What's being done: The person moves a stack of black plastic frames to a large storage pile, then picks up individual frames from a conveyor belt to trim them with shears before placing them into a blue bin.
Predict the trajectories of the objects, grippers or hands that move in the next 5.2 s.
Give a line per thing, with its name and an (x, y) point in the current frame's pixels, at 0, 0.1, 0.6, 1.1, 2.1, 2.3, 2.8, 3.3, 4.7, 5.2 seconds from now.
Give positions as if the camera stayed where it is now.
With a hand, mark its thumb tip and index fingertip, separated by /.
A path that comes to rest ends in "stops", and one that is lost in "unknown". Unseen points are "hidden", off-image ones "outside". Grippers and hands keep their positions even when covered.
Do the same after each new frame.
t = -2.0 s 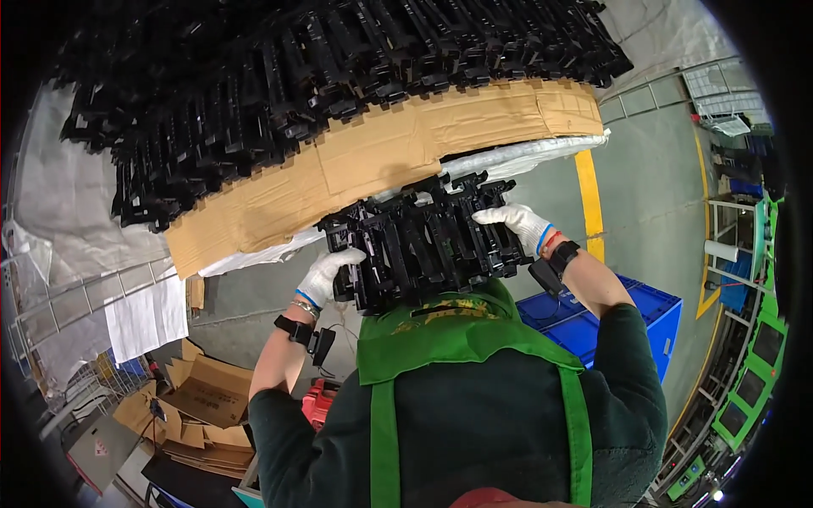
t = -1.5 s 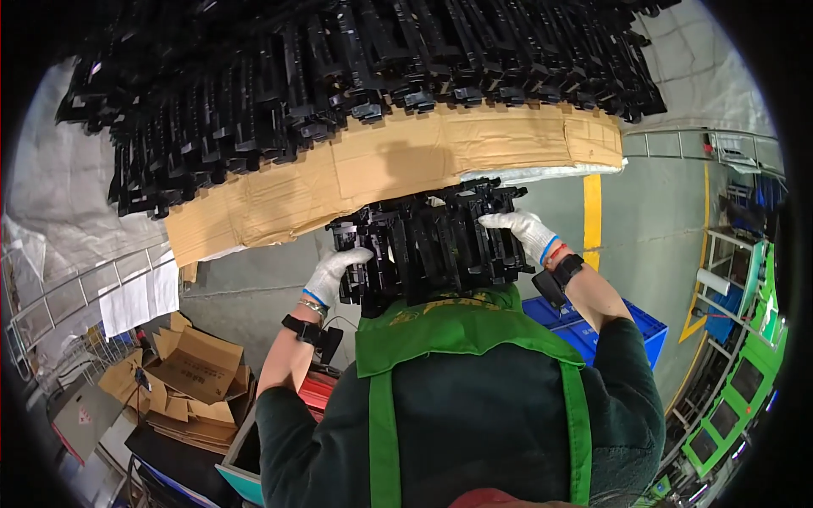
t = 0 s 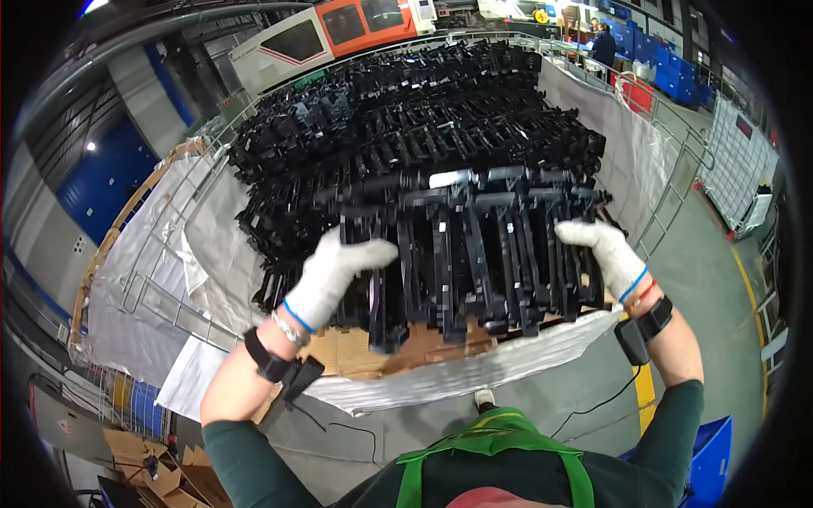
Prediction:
stack of black plastic frames: (467, 254) (463, 204) (437, 47) (428, 66) (400, 86) (401, 83) (400, 86) stops
left hand: (386, 250)/(391, 242) (381, 190)/(385, 186) (369, 19)/(373, 24) (378, 51)/(378, 56) (358, 79)/(359, 84) (361, 78)/(360, 84) (357, 81)/(352, 95) (354, 85)/(328, 97) (352, 112)/(334, 90) (354, 107)/(334, 89)
right hand: (562, 231)/(549, 229) (559, 184)/(544, 186) (513, 29)/(511, 39) (482, 48)/(484, 62) (439, 64)/(445, 77) (435, 62)/(448, 77) (434, 64)/(445, 78) (430, 67)/(445, 72) (437, 67)/(463, 78) (437, 68)/(466, 75)

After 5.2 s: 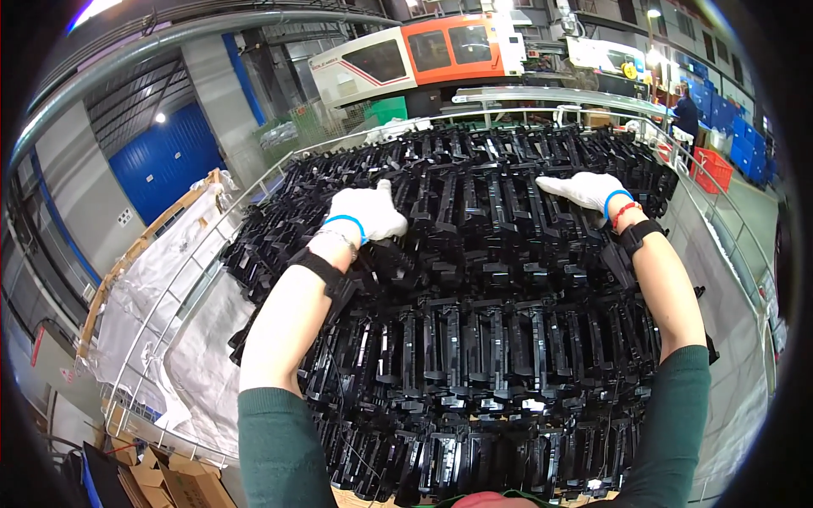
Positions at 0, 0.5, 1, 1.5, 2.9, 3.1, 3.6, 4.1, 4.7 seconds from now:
stack of black plastic frames: (473, 206) (481, 207) (465, 209) (457, 207) (473, 209) (473, 209) (472, 211) (489, 206) (495, 195)
left hand: (401, 231)/(379, 184) (418, 215)/(383, 187) (400, 210)/(390, 205) (369, 204)/(366, 201) (388, 214)/(379, 193) (386, 210)/(383, 196) (393, 213)/(381, 204) (448, 241)/(425, 192) (482, 279)/(516, 240)
right hand: (540, 183)/(576, 192) (548, 184)/(583, 203) (553, 185)/(560, 185) (542, 178)/(568, 186) (544, 182)/(576, 192) (538, 181)/(569, 189) (544, 180)/(576, 194) (549, 187)/(572, 200) (559, 182)/(558, 173)

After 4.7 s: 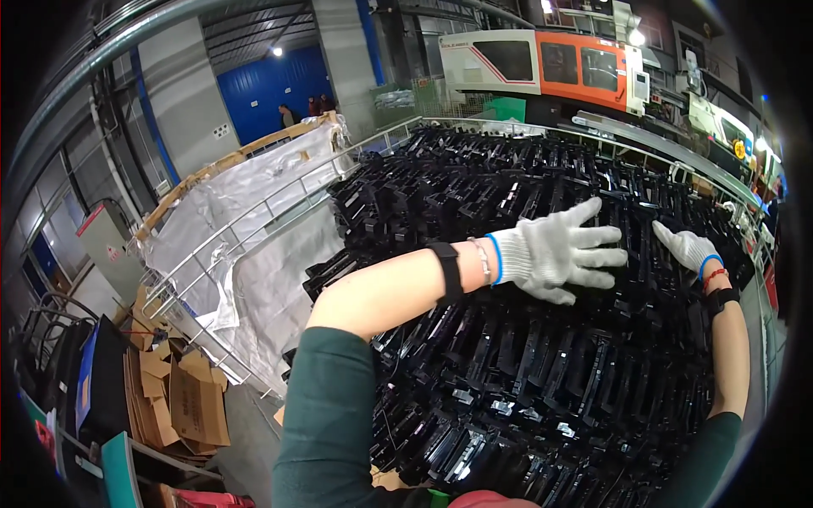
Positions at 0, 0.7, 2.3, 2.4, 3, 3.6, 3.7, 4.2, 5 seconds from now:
stack of black plastic frames: (603, 222) (598, 222) (642, 270) (642, 270) hidden hidden hidden hidden hidden
left hand: (574, 293)/(615, 268) (597, 307)/(629, 290) (264, 440)/(245, 402) (261, 441)/(239, 403) (222, 500)/(184, 467) outside outside unknown
right hand: (659, 233)/(659, 224) (669, 238)/(662, 219) (717, 340)/(745, 296) (736, 347)/(757, 309) outside outside outside unknown

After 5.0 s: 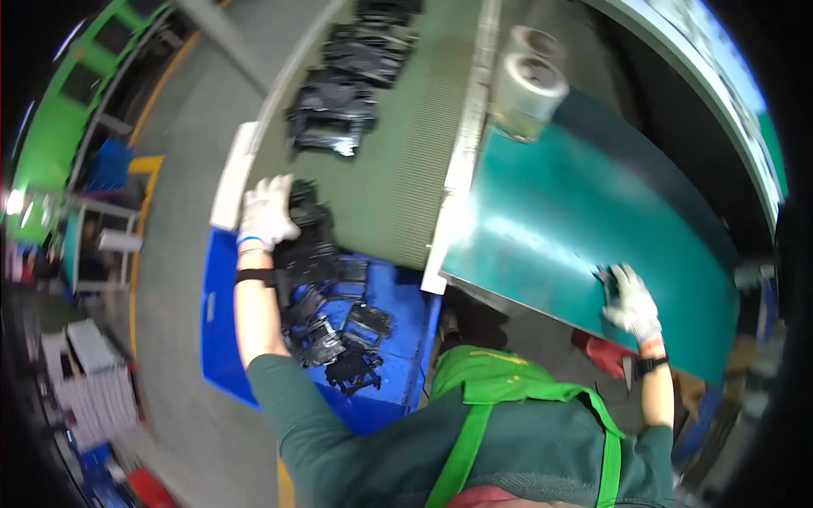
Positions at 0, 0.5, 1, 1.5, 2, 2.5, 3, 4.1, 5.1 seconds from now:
small metal shears: (610, 282) (609, 271) (640, 279) (662, 298) (662, 301) (687, 257) (697, 236) (661, 247) (627, 254)
black plastic frame: (309, 235) (314, 268) (630, 287) (651, 285) (656, 282) (656, 259) (666, 259) (651, 205) (647, 232)
black plastic frame: (302, 222) (314, 249) (649, 244) (602, 230) (654, 235) (654, 235) (654, 235) (654, 235) (589, 196)
left hand: (286, 226)/(284, 177) (279, 258)/(274, 216) (574, 241)/(571, 250) (538, 209)/(532, 207) (624, 258)/(618, 251) (642, 264)/(632, 248) (650, 270)/(637, 248) (607, 183)/(617, 195) (583, 212)/(572, 185)
right hand: (607, 310)/(614, 265) (609, 283)/(611, 266) (630, 284)/(621, 271) (649, 294)/(644, 293) (652, 307)/(660, 291) (676, 271)/(685, 256) (689, 258)/(690, 252) (642, 249)/(654, 240) (621, 265)/(623, 254)

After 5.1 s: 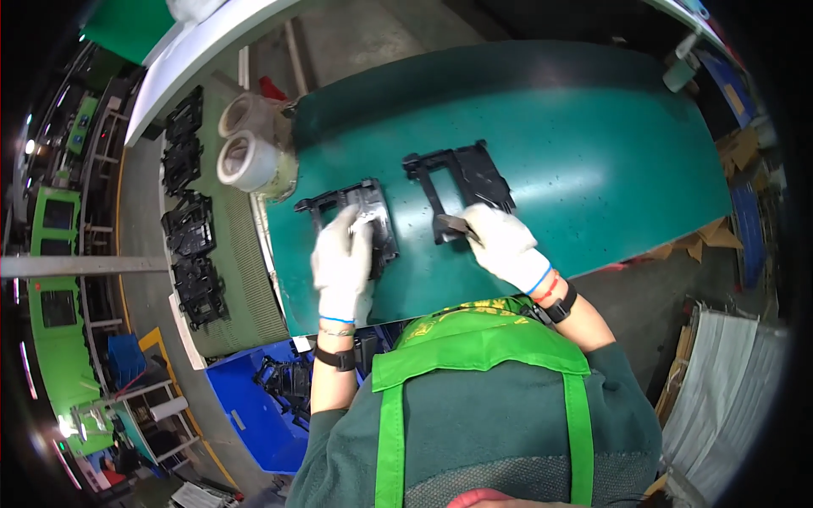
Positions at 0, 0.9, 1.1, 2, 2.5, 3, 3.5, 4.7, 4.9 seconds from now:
small metal shears: (457, 226) hidden hidden hidden (407, 288) (398, 282) (440, 218) (409, 252) (408, 251)
black plastic frame: (460, 188) (334, 124) (324, 114) (323, 132) stops
black plastic frame: (349, 222) (301, 132) stops
black plastic frame: hidden (183, 301) (183, 301) (195, 327) (170, 316) (153, 335) (331, 273) (363, 269) (362, 268)
black plastic frame: hidden hidden hidden (202, 285) (204, 291) (188, 314) (398, 248) (513, 200) (513, 200)
left hand: (373, 228)/(356, 206) (299, 129)/(298, 115) (289, 163)/(282, 150) (226, 319)/(222, 316) (191, 306)/(189, 309) (185, 330)/(175, 328) (359, 297)/(356, 266) (341, 268)/(333, 257) (343, 266)/(334, 258)
right hand: (472, 233)/(465, 221) (356, 155)/(358, 129) (342, 160)/(344, 130) (398, 179)/(398, 143) (403, 299)/(398, 297) (394, 295)/(389, 288) (431, 241)/(423, 220) (432, 255)/(419, 236) (432, 251)/(423, 232)

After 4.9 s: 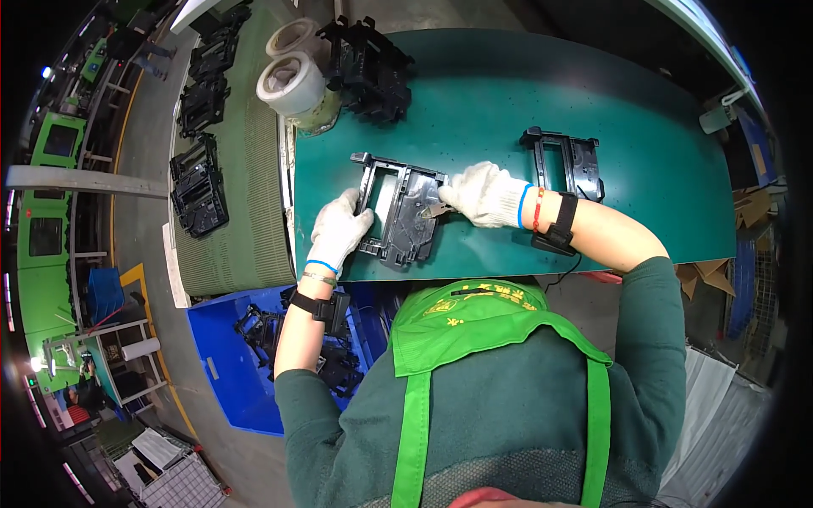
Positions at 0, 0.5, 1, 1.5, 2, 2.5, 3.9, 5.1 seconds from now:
small metal shears: (440, 208) (431, 152) (419, 158) (473, 209) (474, 192) (547, 214) hidden hidden
black plastic frame: (400, 211) (360, 190) (382, 189) (404, 199) (405, 201) (409, 197) (463, 152) (408, 67)
black plastic frame: (565, 166) (565, 166) (565, 166) (565, 166) (565, 166) (564, 175) (606, 137) (433, 64)
left hand: (367, 212)/(358, 203) (370, 204)/(364, 174) (392, 205)/(376, 171) (441, 224)/(427, 179) (441, 227)/(430, 183) (446, 232)/(436, 182) (456, 201)/(458, 153) (232, 214)/(217, 211)
right hand: (464, 213)/(459, 193) (439, 175)/(446, 149) (428, 181)/(433, 158) (460, 212)/(459, 215) (463, 202)/(461, 205) (554, 231)/(549, 204) (608, 176)/(613, 162) (453, 110)/(462, 79)

